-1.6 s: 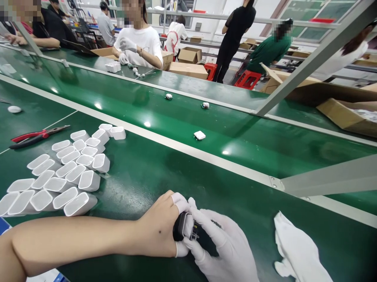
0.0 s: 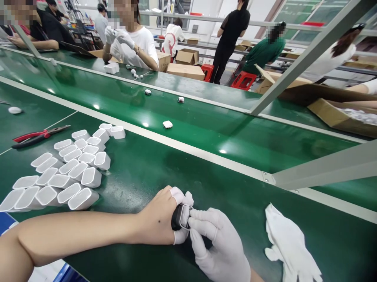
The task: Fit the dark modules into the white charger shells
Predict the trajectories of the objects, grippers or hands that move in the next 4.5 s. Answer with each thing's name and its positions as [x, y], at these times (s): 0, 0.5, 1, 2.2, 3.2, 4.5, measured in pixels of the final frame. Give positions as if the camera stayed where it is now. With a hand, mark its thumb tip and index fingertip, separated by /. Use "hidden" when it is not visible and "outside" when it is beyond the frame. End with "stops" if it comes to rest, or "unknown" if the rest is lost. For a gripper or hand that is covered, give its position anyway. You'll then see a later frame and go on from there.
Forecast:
white charger shell: [182, 216] [183, 215] [185, 218] [182, 219] [183, 221] [187, 235]
left hand: [183, 229]/[189, 211] [180, 229]/[182, 214] [183, 232]/[183, 215] [183, 234]/[184, 214] [185, 236]/[192, 217] [188, 276]/[198, 230]
right hand: [199, 225]/[190, 225] [187, 222]/[188, 201] [187, 224]/[189, 206] [190, 226]/[188, 203] [195, 242]/[185, 228] [192, 234]/[189, 242]

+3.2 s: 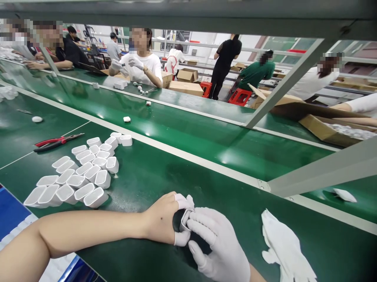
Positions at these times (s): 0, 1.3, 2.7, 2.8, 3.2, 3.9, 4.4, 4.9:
white charger shell: [185, 220] [189, 230] [190, 226] [189, 226] [192, 228] [200, 233] [198, 236] [196, 230]
left hand: [187, 234]/[193, 217] [190, 263]/[199, 228] [195, 257]/[188, 220] [195, 257]/[189, 222] [196, 262]/[192, 222] [195, 241]/[197, 210] [193, 246]/[204, 226] [193, 240]/[198, 217]
right hand: [196, 236]/[187, 222] [194, 229]/[191, 234] [189, 222]/[189, 219] [188, 223]/[188, 222] [191, 224]/[193, 220] [192, 233]/[198, 236] [209, 219]/[188, 237] [206, 213]/[189, 227]

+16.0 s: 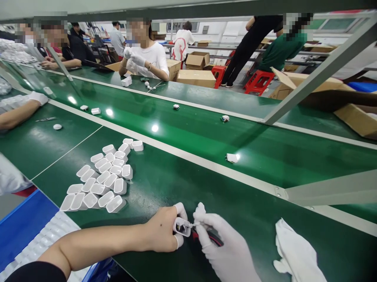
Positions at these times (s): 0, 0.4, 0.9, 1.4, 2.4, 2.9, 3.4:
white charger shell with dark module: [182, 227] [182, 230] [180, 223] [180, 223] [180, 211] [181, 222] [182, 221]
dark module with white padding: [232, 158] [232, 158] [232, 158] [232, 158] [232, 158] [232, 158] [168, 139]
small white scrap: [191, 226] [252, 227] [253, 237] hidden hidden hidden hidden
left hand: [174, 235]/[181, 225] [174, 240]/[183, 231] [175, 234]/[182, 225] [175, 234]/[182, 224] [178, 223]/[179, 210] [178, 235]/[183, 223] [182, 233]/[184, 221]
right hand: [204, 222]/[197, 217] [253, 229]/[250, 225] [204, 216]/[195, 208] [250, 235]/[243, 232] [181, 203]/[175, 195] [181, 186]/[177, 182] [165, 142]/[168, 140]

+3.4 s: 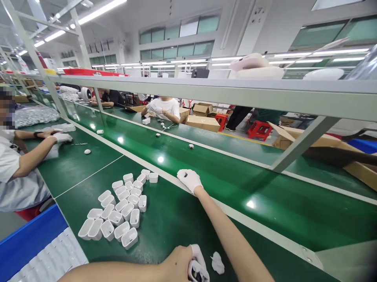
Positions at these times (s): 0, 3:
white charger shell with dark module: [199, 273] [188, 248]
dark module with white padding: [185, 175] [184, 209]
left hand: outside/[200, 273] [183, 247]/[194, 241]
right hand: [179, 177]/[182, 175] outside

